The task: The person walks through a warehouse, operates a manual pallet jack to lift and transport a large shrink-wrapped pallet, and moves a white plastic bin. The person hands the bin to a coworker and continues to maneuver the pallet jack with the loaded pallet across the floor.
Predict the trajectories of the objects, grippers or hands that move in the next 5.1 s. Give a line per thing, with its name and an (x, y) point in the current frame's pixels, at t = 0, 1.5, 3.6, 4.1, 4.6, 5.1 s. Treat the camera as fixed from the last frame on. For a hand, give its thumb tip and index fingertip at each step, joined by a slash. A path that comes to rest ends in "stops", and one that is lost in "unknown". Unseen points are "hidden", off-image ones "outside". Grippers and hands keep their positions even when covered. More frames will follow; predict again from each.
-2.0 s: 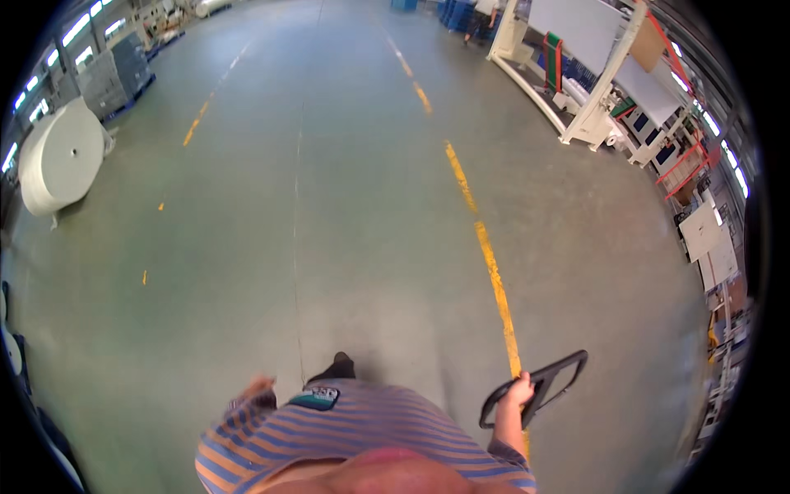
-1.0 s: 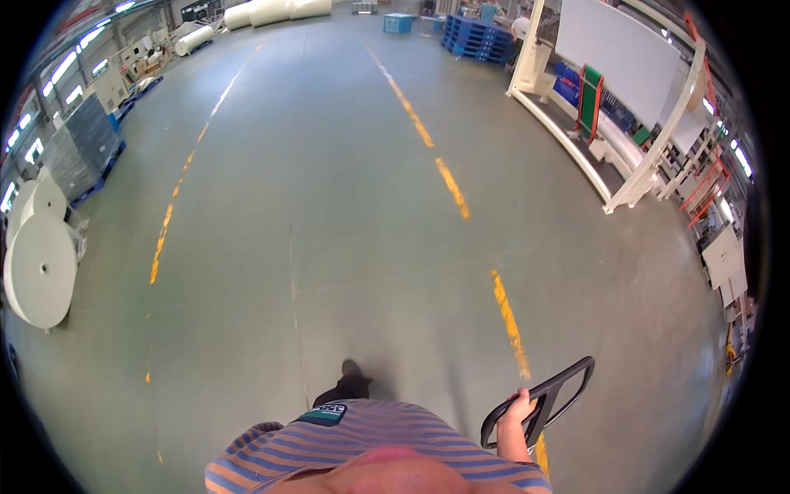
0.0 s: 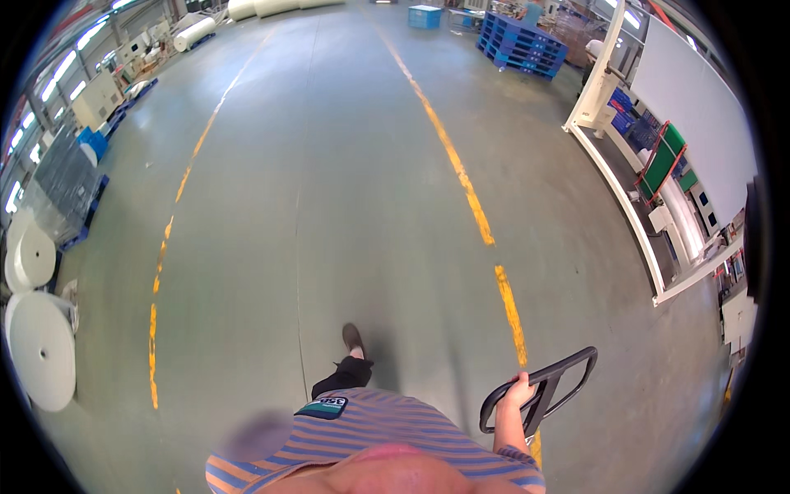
red manual pallet jack with black handle: (543, 393) (460, 114) (419, 38) (414, 32) (405, 20) (400, 15)
white plastic bin holding a sheet and bottle: hidden hidden (406, 32) (397, 21) (390, 13) (385, 6)
left hand: (278, 409)/(272, 412) (339, 104)/(334, 107) (344, 42)/(342, 45) (329, 49)/(326, 52) (344, 28)/(341, 30) (338, 25)/(335, 26)
right hand: (522, 373)/(521, 378) (446, 109)/(449, 114) (415, 39)/(417, 41) (411, 35)/(410, 36) (401, 22)/(402, 24) (399, 15)/(399, 17)

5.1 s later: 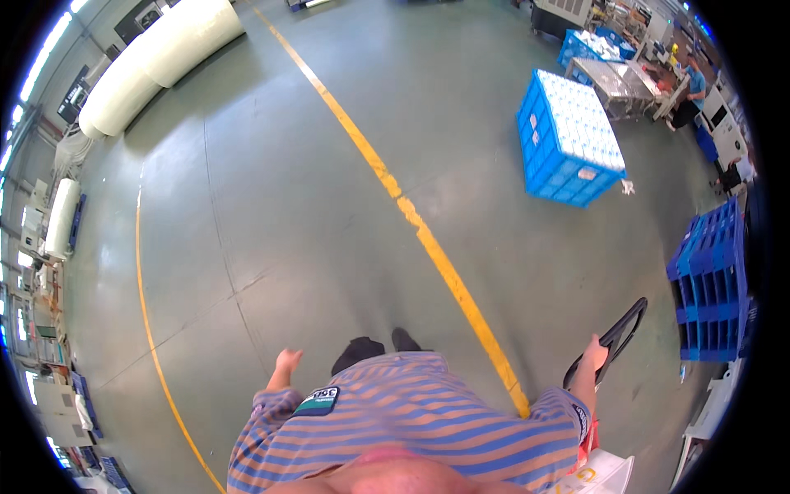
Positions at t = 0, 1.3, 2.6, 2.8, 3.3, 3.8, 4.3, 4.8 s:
red manual pallet jack with black handle: (605, 352) (420, 39) outside outside outside outside outside outside
white plastic bin holding a sheet and bottle: (597, 475) (418, 17) outside outside outside outside outside outside
left hand: (300, 351)/(295, 359) (237, 116)/(233, 124) (256, 44)/(251, 50) (271, 30)/(266, 35) outside outside outside outside
right hand: (594, 336)/(596, 348) (404, 38)/(419, 41) outside outside outside outside outside outside

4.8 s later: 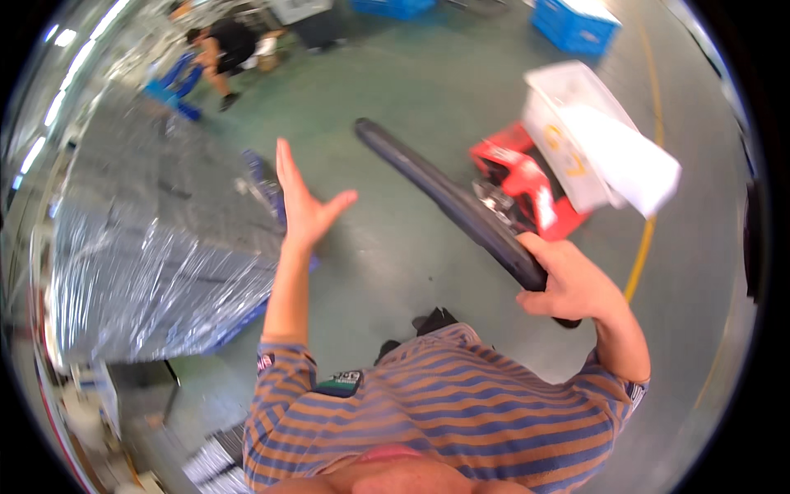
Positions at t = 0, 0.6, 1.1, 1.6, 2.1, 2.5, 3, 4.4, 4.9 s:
red manual pallet jack with black handle: (506, 191) (512, 225) (530, 316) (521, 329) (499, 306) (607, 248) (640, 272) (617, 283) (622, 279)
white plastic bin holding a sheet and bottle: (590, 136) (644, 107) hidden hidden hidden hidden hidden (654, 198) (653, 197)
left hand: (354, 196)/(285, 148) (311, 241)/(273, 123) unknown

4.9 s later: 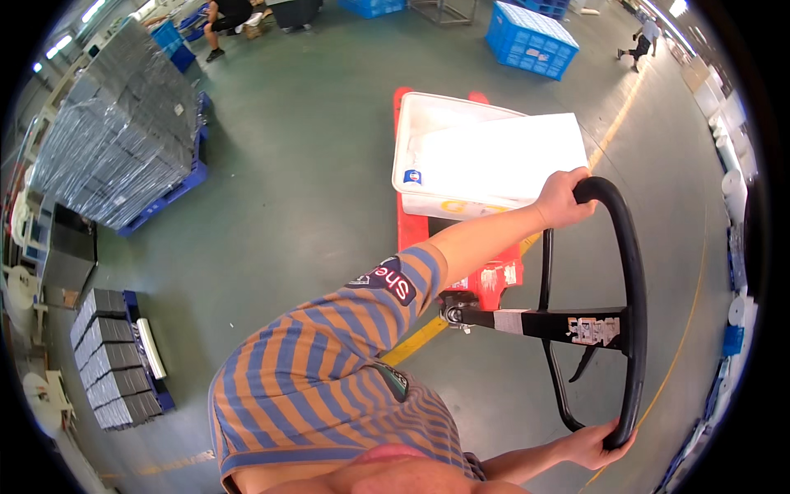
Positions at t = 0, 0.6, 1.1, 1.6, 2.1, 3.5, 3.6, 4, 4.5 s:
red manual pallet jack with black handle: (484, 287) (469, 288) (451, 289) (446, 249) (439, 255) stops
white plastic bin holding a sheet and bottle: (479, 158) (442, 133) (399, 122) (378, 119) (376, 127) (381, 131) (378, 133) (382, 130) (399, 145)
left hand: (592, 202)/(586, 192) (580, 200)/(574, 179) (542, 211)/(541, 184) (541, 241)/(543, 206) (380, 227)/(394, 210) (340, 150)/(343, 145) (348, 157)/(352, 153) (347, 164)/(347, 163) (348, 162)/(348, 162)
right hand: (627, 422)/(635, 430) (651, 429)/(657, 436) (663, 415)/(668, 419) (665, 413)/(671, 423) (628, 400)/(619, 411) (380, 288)/(377, 290) (377, 289)/(373, 289) (367, 265)/(367, 269) (359, 250)/(357, 258)

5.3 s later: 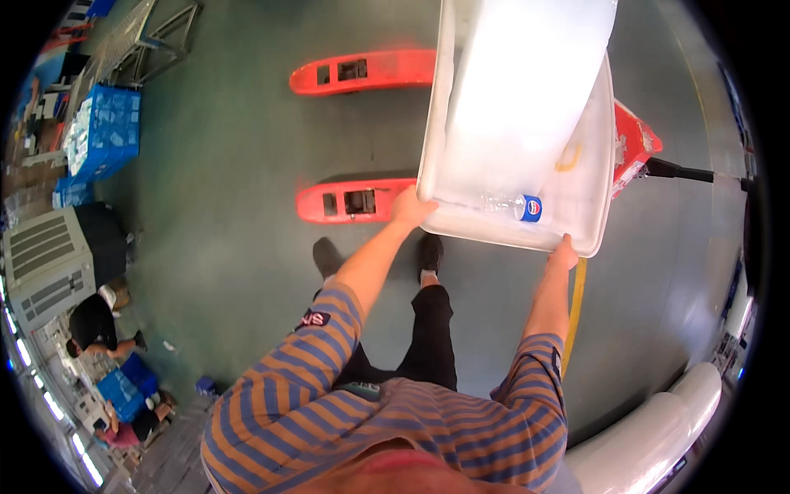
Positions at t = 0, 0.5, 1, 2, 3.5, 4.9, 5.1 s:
white plastic bin holding a sheet and bottle: (518, 123) (442, 123) (428, 149) (399, 136) (363, 155) (389, 159) (379, 164)
left hand: (434, 201)/(419, 189) (385, 169)/(374, 161) (357, 229)/(352, 217) (317, 231)/(317, 222) (306, 382)/(308, 384) (277, 294)/(268, 287) (294, 253)/(277, 241)
right hand: (566, 233)/(560, 245) (518, 240)/(510, 245) (478, 290)/(494, 283) (367, 251)/(369, 262) (344, 179)/(368, 166) (418, 218)/(414, 221) (419, 221)/(414, 225)

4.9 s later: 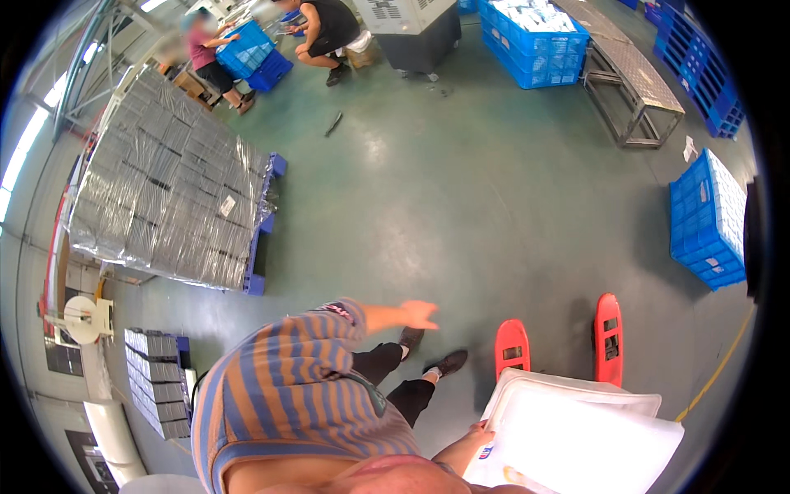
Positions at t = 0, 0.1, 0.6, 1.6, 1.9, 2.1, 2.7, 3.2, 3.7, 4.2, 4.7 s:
white plastic bin holding a sheet and bottle: (570, 438) (568, 434) (563, 441) (558, 441) (551, 447) stops
left hand: (432, 330)/(432, 310) (485, 357)/(489, 327) (513, 398)/(523, 379) (504, 387)/(509, 378) (504, 385)/(500, 384) (501, 384)/(504, 373) (500, 377)/(504, 359) stops
right hand: (498, 431)/(493, 425) (495, 433)/(490, 427) (487, 435)/(481, 428) (483, 437)/(477, 429) (474, 438)/(473, 430) (477, 432)/(472, 428) (472, 421)/(462, 415) (462, 492)/outside outside/(446, 493) stops

